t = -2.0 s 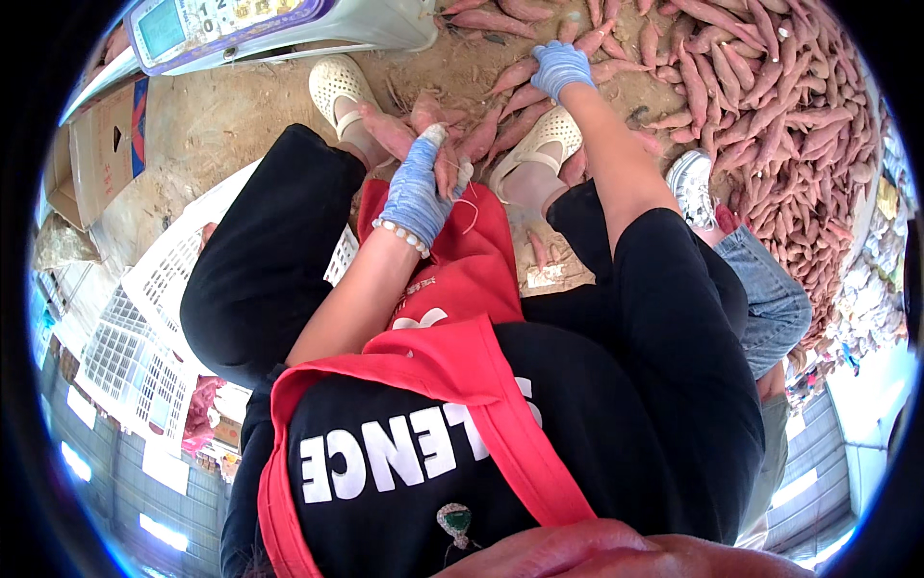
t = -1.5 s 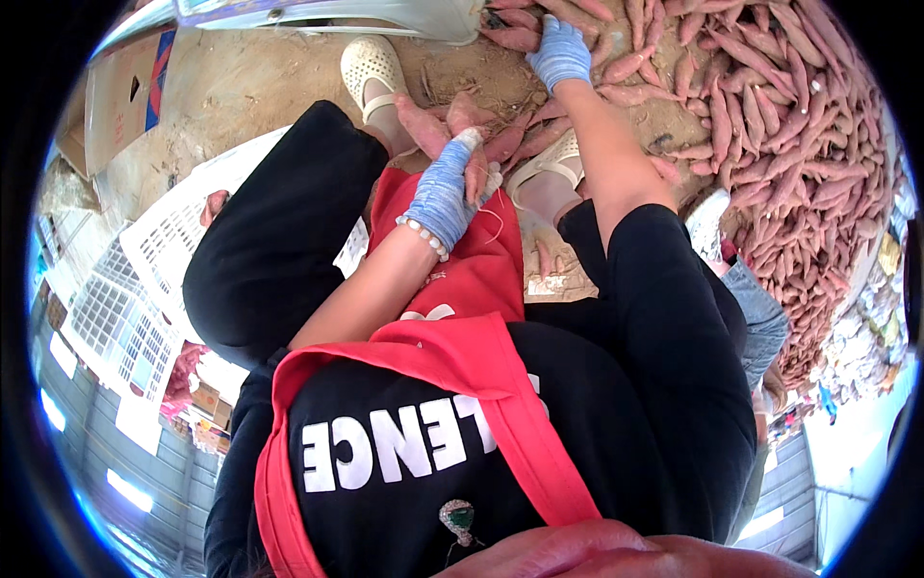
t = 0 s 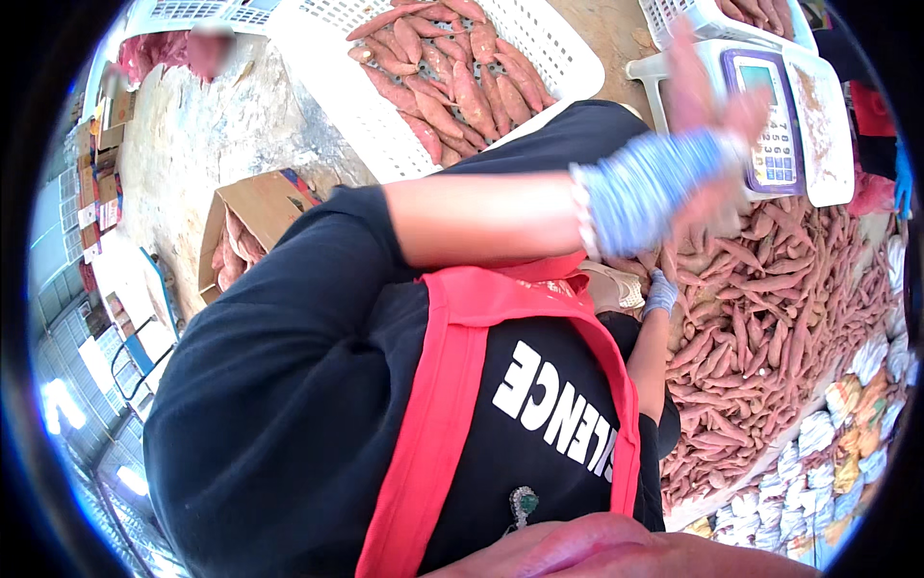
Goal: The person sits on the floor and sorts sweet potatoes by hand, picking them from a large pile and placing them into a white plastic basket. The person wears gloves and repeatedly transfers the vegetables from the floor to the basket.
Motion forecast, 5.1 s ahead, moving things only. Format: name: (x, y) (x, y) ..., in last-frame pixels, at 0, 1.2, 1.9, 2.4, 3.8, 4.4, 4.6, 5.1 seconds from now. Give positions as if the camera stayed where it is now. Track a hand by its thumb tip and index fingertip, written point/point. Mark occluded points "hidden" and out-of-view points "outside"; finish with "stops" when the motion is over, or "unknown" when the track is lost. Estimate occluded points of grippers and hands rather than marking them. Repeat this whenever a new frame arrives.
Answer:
long sweet potato: (666, 264) (753, 113) (438, 71) hidden hidden hidden hidden hidden
large thick sweet potato: hidden hidden hidden hidden (672, 208) (706, 259) (706, 266) (707, 270)
left hand: (712, 128)/(709, 161) (549, 38)/(580, 35) (417, 47)/(428, 54) outside (680, 233)/(668, 185) (717, 283)/(698, 256) (715, 285)/(698, 266) (714, 291)/(695, 270)
right hand: (654, 265)/(657, 263) (722, 139)/(733, 126) (740, 232)/(761, 218) (694, 298)/(690, 299) (628, 224)/(632, 226) (611, 242)/(598, 240) (631, 267)/(611, 268) (642, 248)/(626, 259)

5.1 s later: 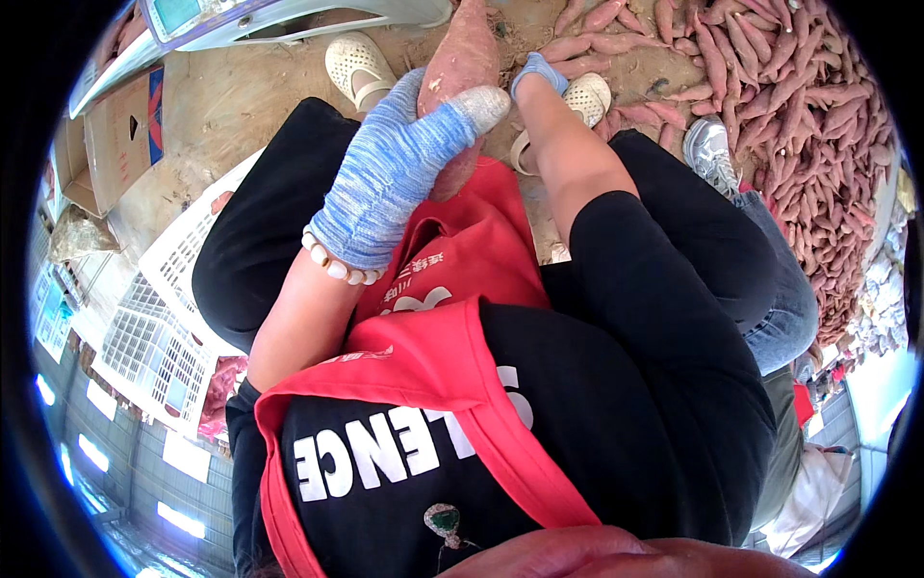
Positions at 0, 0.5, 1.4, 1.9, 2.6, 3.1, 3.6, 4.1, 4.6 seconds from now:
large thick sweet potato: (461, 87) (446, 75) (285, 250) (374, 162) (309, 155) (177, 363) (198, 347) (209, 265) hidden
slender sweet potato: (575, 66) (547, 124) (493, 420) (374, 414) (319, 219) (165, 274) (195, 309) (208, 339) hidden
left hand: (489, 99)/(476, 88) (451, 42)/(457, 49) (213, 296)/(124, 87) (306, 213)/(350, 60) (187, 195)/(222, 50) (150, 405)/(102, 341) (174, 375)/(127, 357) (190, 302)/(185, 242) (251, 249)/(266, 240)
right hand: (532, 53)/(544, 74) (519, 48)/(529, 60) (494, 120)/(524, 90) (405, 185)/(457, 92) (419, 228)/(421, 166) (502, 118)/(518, 91) (217, 361)/(185, 369) (281, 415)/(271, 433) (318, 306)/(305, 308)

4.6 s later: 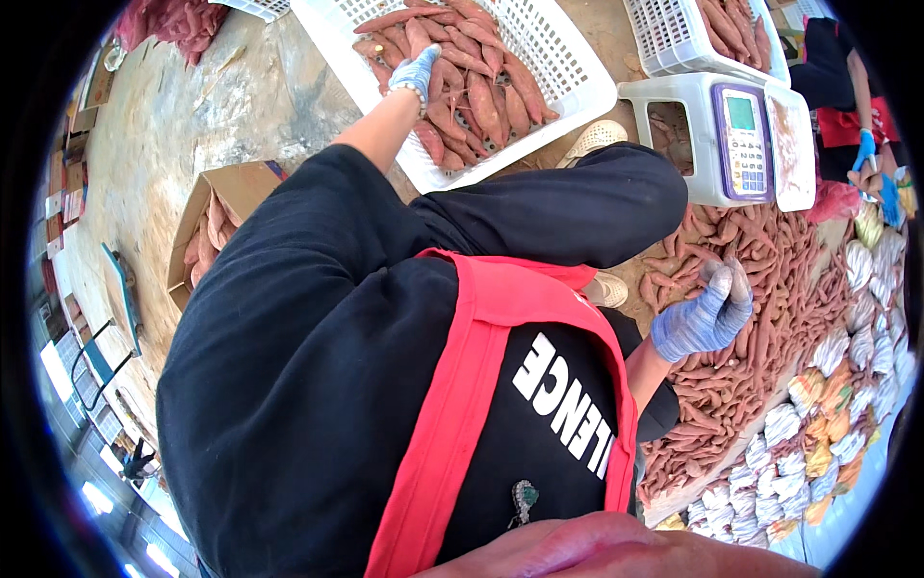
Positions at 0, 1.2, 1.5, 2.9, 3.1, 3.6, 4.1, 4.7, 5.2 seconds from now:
pair of tapered sweet potatoes: hidden hidden hidden hidden hidden (578, 216) (569, 207) (669, 229) (732, 268)
left hand: (434, 49)/(420, 60) (451, 80)/(450, 80) (449, 52)/(450, 48) (738, 218)/(742, 218) (737, 211)/(733, 211) (732, 225)/(724, 223) (747, 228)/(736, 226) (719, 244)/(714, 216) (745, 232)/(743, 235)
right hand: (722, 273)/(727, 271) (723, 268)/(728, 262) (711, 273)/(717, 267) (573, 207)/(581, 198) (569, 230)/(581, 227) (598, 243)/(602, 243) (558, 220)/(566, 215) (660, 223)/(648, 221) (730, 273)/(752, 296)

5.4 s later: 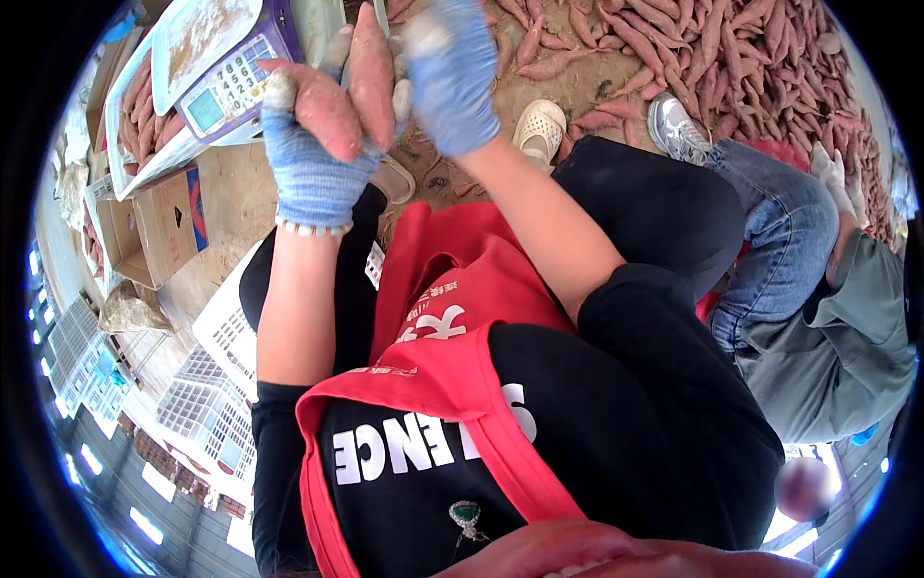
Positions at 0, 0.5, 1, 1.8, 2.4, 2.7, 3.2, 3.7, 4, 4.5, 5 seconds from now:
pair of tapered sweet potatoes: (346, 98) (342, 131) (333, 140) (250, 326) (282, 308) hidden hidden hidden hidden hidden hidden
handful of sweet potatoes: hidden hidden (568, 64) (559, 28) (499, 68) (488, 84) (474, 92) (397, 111) (486, 46) (432, 68) (241, 314)
left hand: (266, 88)/(304, 50) (254, 122)/(345, 84) (272, 115)/(344, 92) (220, 356)/(220, 295) (265, 316)/(275, 304) (307, 282)/(319, 280) (268, 294)/(273, 283) (422, 216)/(375, 166) (454, 219)/(452, 208) (378, 170)/(369, 117) (211, 347)/(213, 309)
right hand: (394, 9)/outside (527, 49)/(555, 53) (555, 50)/(561, 65) (582, 2)/outside (509, 40)/(492, 31) (485, 53)/(470, 48) (466, 70)/(455, 61) (407, 98)/(393, 84) (513, 17)/(494, 23) (434, 72)/(440, 65) (309, 260)/(277, 204)

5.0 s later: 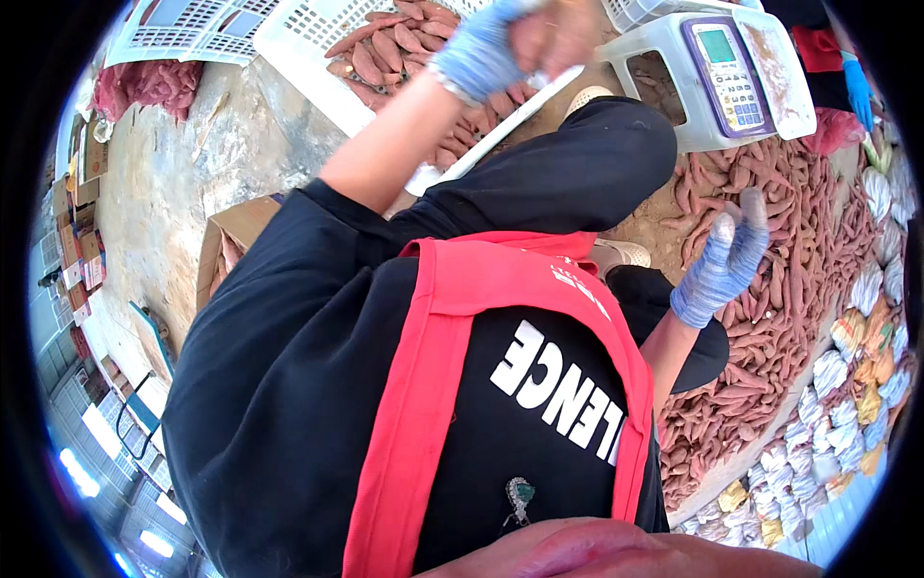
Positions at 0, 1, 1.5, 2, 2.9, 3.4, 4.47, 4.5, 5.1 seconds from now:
handful of sweet potatoes: (554, 36) (458, 118) hidden hidden hidden hidden hidden hidden hidden
pair of pink sweet potatoes: hidden hidden hidden (589, 274) (600, 281) (639, 292) (699, 193) (696, 192) (716, 216)
small pink sweet potato: hidden hidden hidden (582, 281) (582, 281) (582, 281) (584, 275) (585, 274) (657, 239)
left hand: outside (445, 89)/(442, 101) (461, 4)/outside (762, 203)/(767, 206) (744, 236)/(738, 234) (736, 242)/(722, 238) (745, 190)/(729, 187) (741, 188)/(725, 185) (758, 218)/(740, 217)
right hand: (724, 215)/(752, 199) (680, 212)/(683, 199) (780, 291)/(789, 279) (617, 297)/(613, 299) (589, 277)/(599, 293) (638, 307)/(633, 306) (633, 295)/(645, 294) (633, 294)/(645, 293) (712, 270)/(711, 275)

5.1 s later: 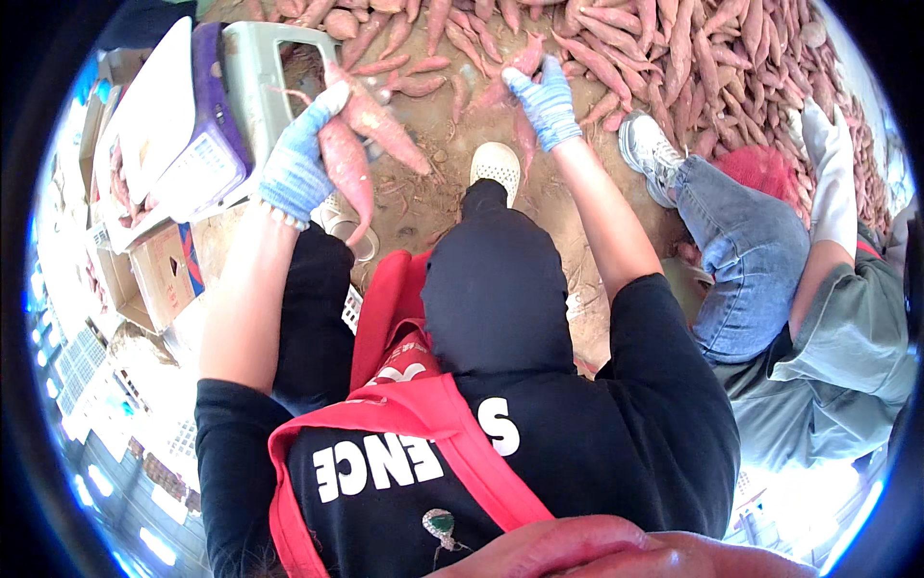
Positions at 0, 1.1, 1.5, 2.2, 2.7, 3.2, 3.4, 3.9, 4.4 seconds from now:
pair of pink sweet potatoes: (362, 144) (265, 362) (310, 293) hidden hidden hidden hidden hidden hidden
small pink sweet potato: (520, 68) (288, 255) (329, 225) hidden hidden hidden hidden hidden hidden
left hand: (336, 83)/(368, 81) (239, 387)/(237, 356) (286, 314)/(297, 296) (306, 337)/(321, 334) (287, 349)/(287, 350) (316, 292)/(313, 309) (314, 292)/(321, 303) (293, 270)/(299, 281) (308, 266)/(314, 265)
right hand: (504, 71)/(522, 62) (157, 312)/(154, 270) (193, 240)/(197, 210) (249, 209)/(255, 182) unknown

